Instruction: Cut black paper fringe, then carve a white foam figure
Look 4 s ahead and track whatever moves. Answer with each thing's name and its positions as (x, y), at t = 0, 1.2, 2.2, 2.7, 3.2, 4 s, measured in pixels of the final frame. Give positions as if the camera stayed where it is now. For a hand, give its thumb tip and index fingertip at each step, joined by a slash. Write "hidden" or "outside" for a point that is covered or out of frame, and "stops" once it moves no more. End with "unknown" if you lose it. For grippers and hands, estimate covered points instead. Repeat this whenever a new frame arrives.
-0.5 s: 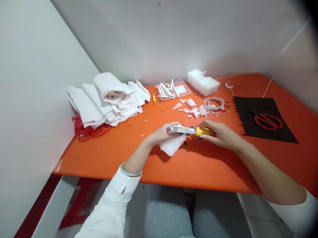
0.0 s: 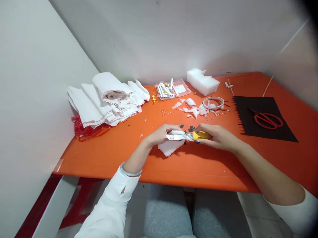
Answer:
small carved white foam piece: (171, 143) (171, 145) (177, 127) (178, 124) (180, 125) (175, 120)
yellow utility knife: (195, 136) (195, 135) (199, 131) (200, 130) (203, 126) (202, 122)
left hand: (182, 138)/(183, 138) (185, 143)/(185, 142) (178, 126)/(176, 119) (175, 125)/(173, 120) (175, 130)/(178, 115) (175, 127)/(176, 118)
right hand: (198, 141)/(196, 134) (197, 142)/(195, 135) (200, 137)/(200, 131) (201, 136)/(200, 130) (205, 132)/(204, 126) (203, 129)/(203, 122)

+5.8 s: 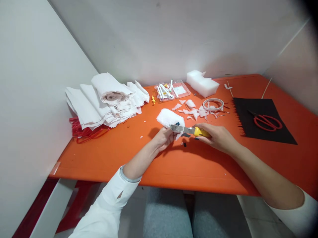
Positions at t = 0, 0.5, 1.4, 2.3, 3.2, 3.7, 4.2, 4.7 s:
small carved white foam piece: (169, 119) (168, 119) (172, 121) hidden (170, 121) (171, 121) (173, 124) (176, 124)
yellow utility knife: (197, 132) (198, 131) (198, 133) (198, 132) (200, 128) (199, 129) (199, 130) (202, 126)

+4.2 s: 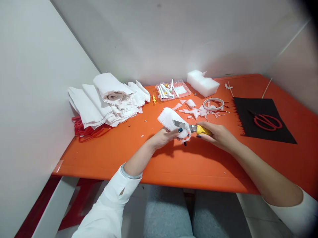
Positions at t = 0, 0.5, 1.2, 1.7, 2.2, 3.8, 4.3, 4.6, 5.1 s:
left hand: (183, 130)/(185, 131) (184, 134)/(184, 129) (180, 125)/(180, 125) (179, 129)/(180, 126) (180, 130)/(180, 127) (181, 132)/(181, 131) (179, 132)/(179, 131) (181, 136)/(180, 135) (180, 135)/(181, 134)

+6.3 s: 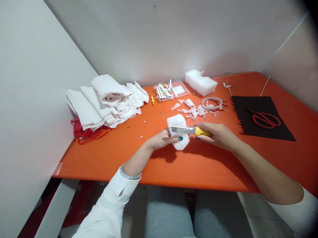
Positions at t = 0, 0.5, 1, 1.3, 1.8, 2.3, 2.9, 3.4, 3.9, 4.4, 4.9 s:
left hand: (183, 140)/(184, 135) (184, 142)/(186, 138) (184, 143)/(186, 139) (181, 140)/(184, 130) (177, 127)/(178, 128) (176, 125)/(177, 126) (180, 128)/(181, 130) (179, 127)/(180, 128) (181, 129)/(181, 128) (178, 127)/(179, 126) (173, 122)/(176, 124)

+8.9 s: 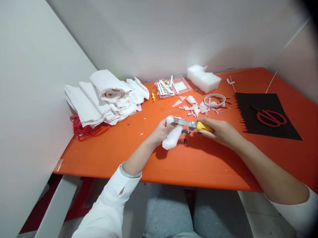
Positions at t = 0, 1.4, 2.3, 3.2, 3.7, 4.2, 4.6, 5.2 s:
small carved white foam piece: (172, 133) (164, 117) (190, 123) (179, 122) (175, 123) stops
yellow utility knife: (199, 126) (221, 107) (213, 120) (218, 119) (195, 137) (196, 134) (194, 133) (195, 132)
left hand: (180, 123)/(180, 123) (163, 110)/(162, 111) (177, 123)/(174, 112) (183, 125)/(180, 118) (173, 115)/(178, 118) (177, 119)/(179, 129) stops
right hand: (200, 131)/(196, 126) (216, 114)/(216, 103) (201, 126)/(199, 120) (210, 120)/(207, 114) (194, 141)/(190, 133) (195, 139)/(191, 130) (194, 138)/(190, 130) (195, 136)/(192, 129)

